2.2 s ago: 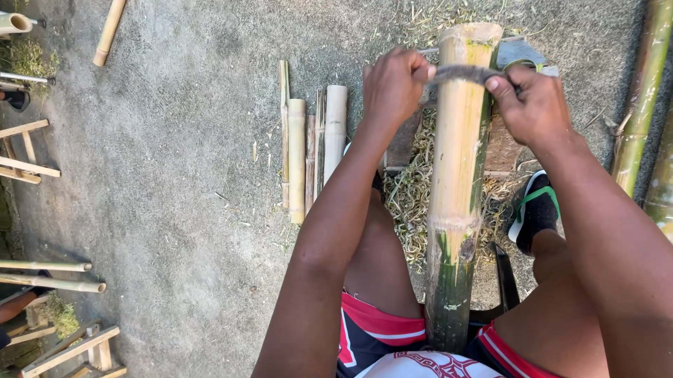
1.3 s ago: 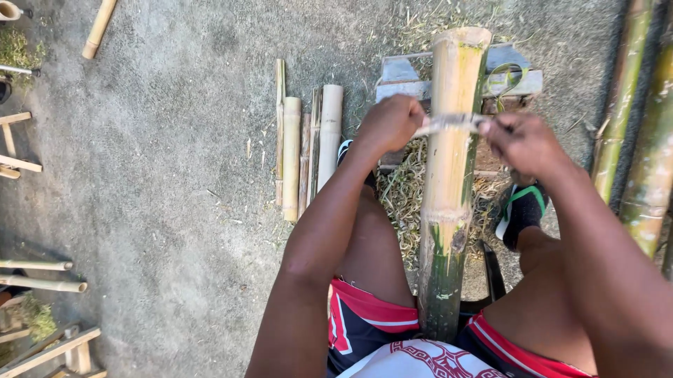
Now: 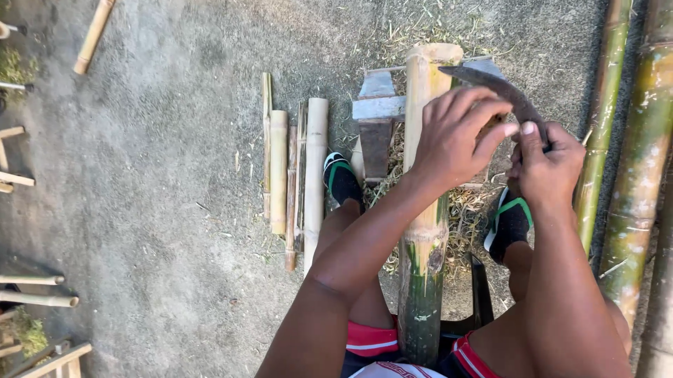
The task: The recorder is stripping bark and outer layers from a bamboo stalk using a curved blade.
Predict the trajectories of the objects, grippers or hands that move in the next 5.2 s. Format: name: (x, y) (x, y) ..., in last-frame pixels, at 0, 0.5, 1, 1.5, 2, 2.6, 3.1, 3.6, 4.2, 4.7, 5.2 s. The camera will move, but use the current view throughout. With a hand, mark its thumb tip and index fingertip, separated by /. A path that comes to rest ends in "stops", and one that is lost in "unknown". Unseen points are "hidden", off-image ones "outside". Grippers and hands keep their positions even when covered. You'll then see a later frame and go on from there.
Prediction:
curved knife with dark handle: (517, 100) (453, 154) (457, 150) (454, 145) (454, 149) (451, 147) stops
thick partly peeled green bamboo stalk: (426, 205) (432, 205) (434, 206) (435, 204) stops
left hand: (511, 129)/(504, 110) (442, 96)/(429, 118) (443, 105)/(432, 121) (441, 96)/(434, 115) (441, 97)/(432, 119) (442, 94)/(431, 114) stops
right hand: (528, 127)/(519, 144) (474, 173)/(485, 145) (479, 180)/(491, 178) (477, 172)/(483, 170) (469, 184)/(481, 177) (465, 180)/(477, 172) (468, 181)/(477, 170) (467, 175)/(475, 172) (467, 176)/(479, 174) stops

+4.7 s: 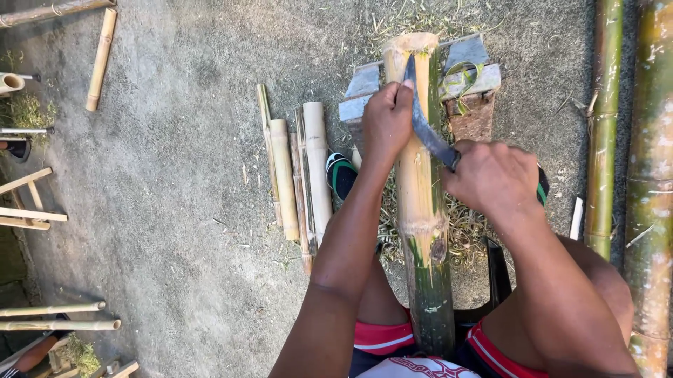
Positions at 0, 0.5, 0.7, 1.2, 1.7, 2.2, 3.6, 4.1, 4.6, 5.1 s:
left hand: (409, 83)/(404, 107) (409, 83)/(404, 107) (410, 87)/(405, 111) (406, 86)/(407, 107) (408, 89)/(402, 113) (416, 99)/(414, 115) (419, 82)/(417, 100) (420, 79)/(416, 97) (418, 81)/(412, 102) (418, 78)/(415, 97)

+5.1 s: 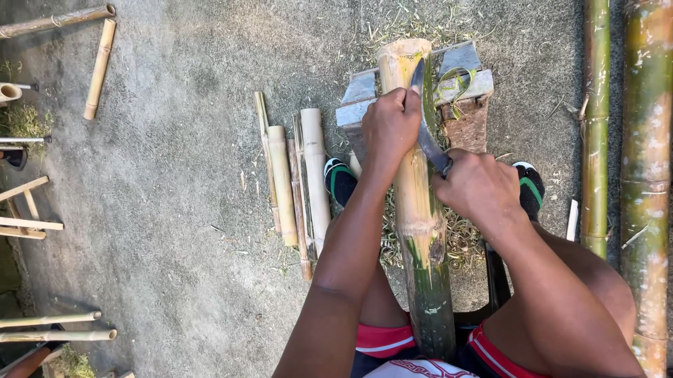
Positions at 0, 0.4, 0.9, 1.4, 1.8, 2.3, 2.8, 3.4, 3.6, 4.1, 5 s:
curved knife with dark handle: (428, 143) (427, 144) (475, 101) (499, 81) (508, 82) (498, 85) (516, 78) (483, 94) (468, 95) (449, 99) (455, 102)
left hand: (413, 87)/(410, 105) (413, 92)/(408, 106) (416, 77)/(388, 58) (374, 49)/(368, 54) (346, 60)/(345, 65) (507, 89)/(505, 63) (519, 83)/(526, 70) (516, 92)/(507, 55) (503, 111)/(488, 71) (465, 106)/(467, 87) (485, 116)/(462, 95)
right hand: (437, 176)/(452, 168) (437, 177)/(455, 169) (463, 140)/(476, 150) (481, 122)/(509, 116) (504, 114)/(526, 113) (497, 97)/(507, 103) (530, 99)/(535, 98) (491, 107)/(480, 122) (481, 117)/(468, 133) (457, 131)/(445, 140) (464, 131)/(454, 145)

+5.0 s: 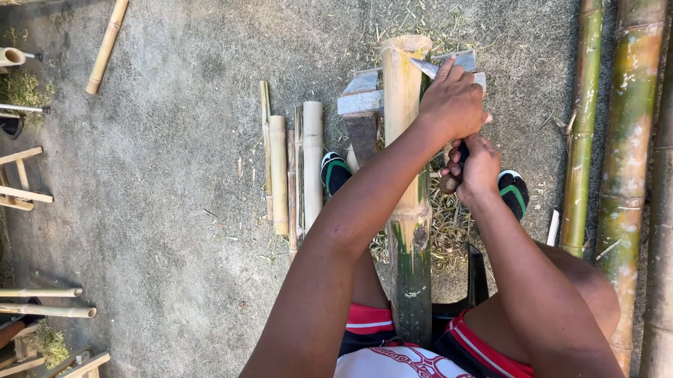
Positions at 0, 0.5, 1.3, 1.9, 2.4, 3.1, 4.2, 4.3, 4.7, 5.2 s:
curved knife with dark handle: (463, 103) (483, 96) (485, 99) (522, 67) (433, 124) (427, 137) (427, 133) stops
left hand: (489, 118)/(469, 98) (501, 100)/(482, 81) (500, 104)/(482, 87) (424, 62)/(375, 45) (391, 76)/(399, 93) (407, 83)/(405, 105) (410, 77)/(407, 103) (409, 80)/(407, 104) (412, 76)/(406, 102) (408, 75)/(408, 98)
right hand: (469, 130)/(459, 143) (483, 113)/(473, 133) (483, 116)/(474, 135) (510, 107)/(537, 94) (464, 147)/(478, 151) (450, 161)/(462, 155) (450, 153)/(459, 153) (452, 160)/(463, 158) (453, 156)/(461, 152) (455, 152)/(462, 150)

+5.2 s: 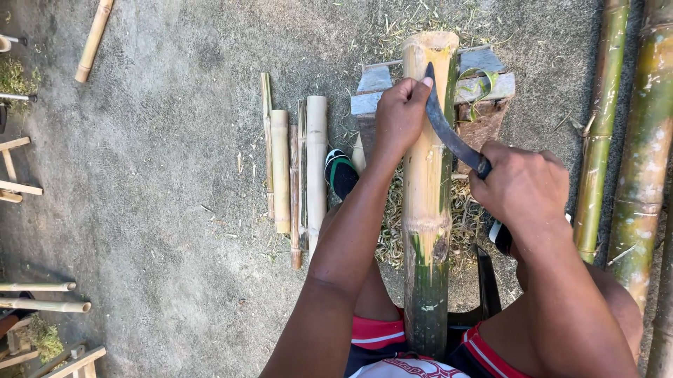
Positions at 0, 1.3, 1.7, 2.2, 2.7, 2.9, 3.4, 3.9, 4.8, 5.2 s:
left hand: (427, 78)/(425, 102) (428, 83)/(422, 111) (427, 84)/(422, 110) (426, 80)/(419, 108) (427, 76)/(421, 105) (429, 79)/(420, 109) (427, 76)/(419, 107) (426, 85)/(418, 116) (424, 77)/(416, 106) (424, 85)/(416, 113)

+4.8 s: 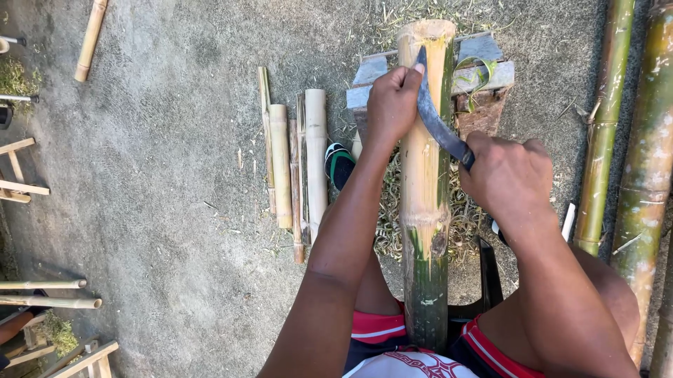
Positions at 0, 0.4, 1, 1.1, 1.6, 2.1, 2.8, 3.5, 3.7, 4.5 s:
curved knife with dark handle: (439, 129) (439, 135) (437, 129) (438, 132) (434, 133) (435, 128) (498, 82) (509, 74) (513, 74) (444, 124)
left hand: (419, 65)/(411, 96) (419, 74)/(411, 103) (419, 69)/(415, 96) (419, 68)/(414, 95) (417, 69)/(412, 99) (418, 68)/(411, 98) (425, 55)/(404, 40) (425, 41)/(402, 40) (369, 21)/(374, 31) (430, 83)/(418, 105)
right hand: (466, 154)/(476, 154) (470, 162)/(481, 159) (467, 160)/(477, 159) (465, 162)/(477, 161) (468, 159)/(475, 163) (468, 161)/(477, 157) (498, 129)/(510, 126) (504, 118)/(519, 123) (509, 118)/(522, 117) (473, 155)/(483, 153)

